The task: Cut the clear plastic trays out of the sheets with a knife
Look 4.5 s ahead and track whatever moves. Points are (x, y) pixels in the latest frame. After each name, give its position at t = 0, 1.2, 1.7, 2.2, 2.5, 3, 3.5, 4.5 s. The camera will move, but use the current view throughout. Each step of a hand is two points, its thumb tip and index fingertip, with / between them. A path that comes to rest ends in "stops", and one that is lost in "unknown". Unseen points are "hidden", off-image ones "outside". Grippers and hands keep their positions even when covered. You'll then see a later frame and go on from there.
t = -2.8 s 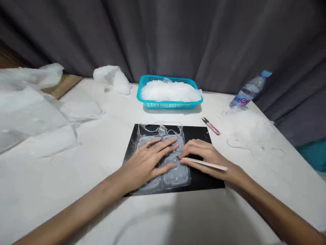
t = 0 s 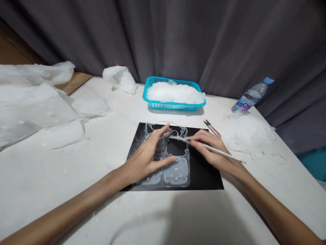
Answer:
white craft knife: (219, 152) (201, 177) (209, 162) (204, 184) (202, 188) (203, 180) stops
clear plastic tray sheet: (164, 157) (164, 168) (165, 156) stops
clear plastic tray: (178, 138) (162, 152) (164, 150) (175, 155) (176, 160) (174, 158) stops
left hand: (175, 158)/(170, 123) (168, 141)/(164, 144) (171, 144)/(171, 143) (172, 158)/(173, 159) (173, 165)/(176, 162) (169, 162)/(172, 160) (166, 160)/(171, 160) (167, 161)/(172, 161)
right hand: (193, 142)/(186, 142) (181, 158)/(178, 162) (193, 144)/(189, 141) (188, 156)/(185, 154) (186, 161)/(182, 159) stops

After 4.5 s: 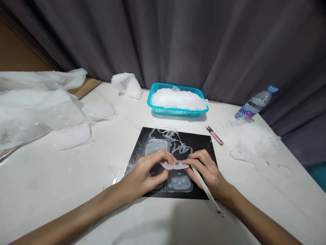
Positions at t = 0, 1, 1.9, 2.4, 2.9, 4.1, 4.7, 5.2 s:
white craft knife: (205, 189) (207, 189) (209, 190) (208, 189) (207, 185) (180, 170) (177, 172) (178, 175)
clear plastic tray: (175, 165) (177, 162) (175, 163) (175, 163) (148, 121) hidden hidden hidden
left hand: (169, 166)/(174, 167) (177, 165)/(181, 163) (177, 165)/(177, 165) (174, 160)/(172, 163) (148, 124)/(144, 123) (155, 170)/(164, 153) (156, 174)/(166, 152) (157, 174)/(166, 152)
right hand: (189, 166)/(183, 164) (189, 166)/(184, 163) (188, 167)/(186, 165) (189, 166)/(185, 163) (190, 161)/(183, 160) (163, 166)/(159, 165) (160, 166)/(155, 166) (158, 165)/(156, 165)

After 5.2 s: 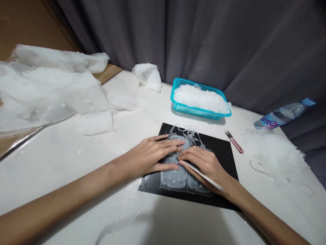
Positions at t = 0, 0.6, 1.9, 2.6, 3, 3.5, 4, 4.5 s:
white craft knife: (203, 176) (207, 174) (240, 135) (221, 159) (211, 169) (208, 193) (216, 168) (216, 179)
clear plastic tray: (178, 144) (178, 144) (209, 123) (170, 143) (170, 153) (160, 146) (172, 153) (181, 152)
left hand: (179, 171)/(187, 149) (179, 170)/(187, 149) (177, 158)/(158, 166) (184, 148)/(178, 146) (183, 151)/(171, 148) (167, 130)/(164, 133) (179, 140)/(176, 144) (176, 153)/(181, 152)
right hand: (181, 163)/(179, 162) (186, 165)/(181, 164) (222, 118)/(216, 119) (195, 142)/(186, 141) (186, 154)/(183, 152) (191, 158)/(190, 166) (192, 147)/(189, 143) (191, 156)/(190, 150)

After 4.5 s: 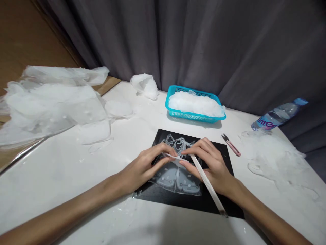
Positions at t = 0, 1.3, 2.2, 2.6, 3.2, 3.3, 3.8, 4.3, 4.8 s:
white craft knife: (208, 184) (219, 186) (228, 118) (238, 125) (238, 185) (233, 183) (230, 185) (228, 190) (232, 196)
clear plastic tray sheet: (178, 169) (178, 169) (180, 158) (181, 155) (185, 151) stops
clear plastic tray: (175, 158) (178, 159) (191, 104) hidden hidden hidden hidden hidden hidden
clear plastic tray: (189, 182) (189, 182) (191, 177) (193, 172) (196, 161) stops
left hand: (170, 159)/(175, 158) (180, 159)/(176, 153) (178, 180)/(190, 170) (181, 181)/(192, 163) (190, 196)/(198, 179) (189, 197)/(197, 179) (188, 200)/(200, 179) unknown
right hand: (183, 161)/(182, 156) (193, 164)/(185, 147) (204, 103)/(204, 108) (215, 115)/(211, 116) (208, 176)/(206, 176) (206, 177)/(204, 177) (203, 180)/(202, 180) (202, 183)/(198, 182) (207, 181)/(202, 182)

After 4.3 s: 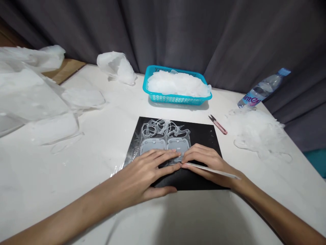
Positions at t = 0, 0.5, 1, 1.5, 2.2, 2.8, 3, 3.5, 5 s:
white craft knife: (211, 170) (216, 175) (214, 174) (210, 175) (215, 159) (234, 146) (216, 157) (202, 172) (193, 158)
clear plastic tray sheet: (166, 140) (166, 140) (166, 140) (166, 137) (163, 134) (162, 130) (163, 130) (163, 132) (159, 137)
right hand: (186, 168)/(183, 167) (191, 165)/(187, 167) (187, 166)/(185, 167) (187, 159)/(180, 152) (187, 149)/(180, 148) (215, 129)/(202, 140) (201, 139)/(195, 149) (187, 154)/(188, 156) (188, 141)/(183, 133)

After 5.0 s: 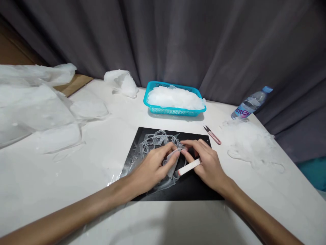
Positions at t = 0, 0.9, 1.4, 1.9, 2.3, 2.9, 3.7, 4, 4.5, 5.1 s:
white craft knife: (189, 167) (192, 172) (185, 192) (180, 193) (182, 184) (179, 188) (185, 177) (185, 192) (187, 196) (184, 197)
clear plastic tray sheet: (158, 147) (165, 158) (165, 153) (168, 156) (168, 162) (166, 155) (170, 160) (169, 159) (169, 159) (166, 165)
clear plastic tray: (173, 161) (153, 150) (158, 172) (160, 170) (149, 177) (157, 180) (159, 175) (167, 175) (172, 169) (162, 68)
left hand: (180, 153)/(177, 160) (152, 138)/(148, 146) (171, 160)/(167, 166) (174, 172)/(163, 161) (157, 194)/(161, 174) (169, 166)/(164, 176) (168, 164)/(163, 170) (172, 165)/(169, 170) (172, 169)/(172, 171) (170, 72)/(166, 70)
right hand: (185, 151)/(180, 144) (196, 161)/(195, 165) (175, 179)/(174, 165) (178, 171)/(175, 172) (184, 169)/(186, 176) (171, 174)/(164, 163) (184, 163)/(181, 163) (177, 173)/(177, 173) (177, 173)/(179, 169) (185, 183)/(176, 177)

